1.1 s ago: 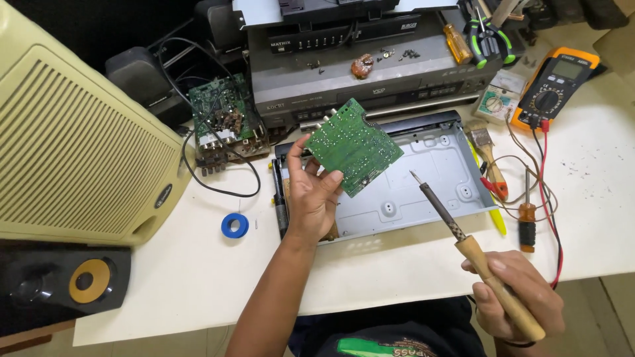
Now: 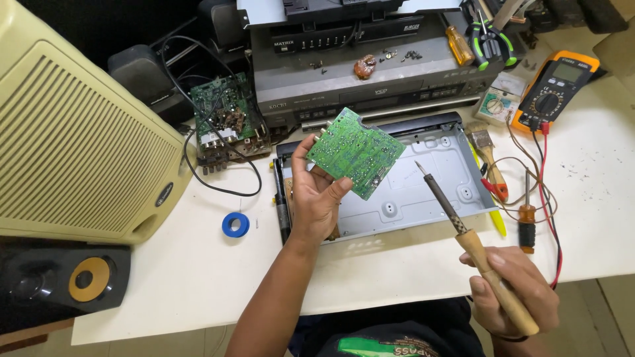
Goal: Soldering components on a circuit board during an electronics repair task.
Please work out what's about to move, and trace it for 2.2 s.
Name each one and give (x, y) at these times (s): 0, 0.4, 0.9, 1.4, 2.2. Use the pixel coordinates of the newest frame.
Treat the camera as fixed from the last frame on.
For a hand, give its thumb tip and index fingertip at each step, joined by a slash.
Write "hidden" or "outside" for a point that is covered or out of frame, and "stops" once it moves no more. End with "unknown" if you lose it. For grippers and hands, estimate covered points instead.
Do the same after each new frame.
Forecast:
soldering iron with wooden handle: (473, 248) (447, 253) (438, 252) stops
right hand: (477, 277)/(493, 260) (456, 282)/(468, 266) (441, 276)/(452, 257) stops

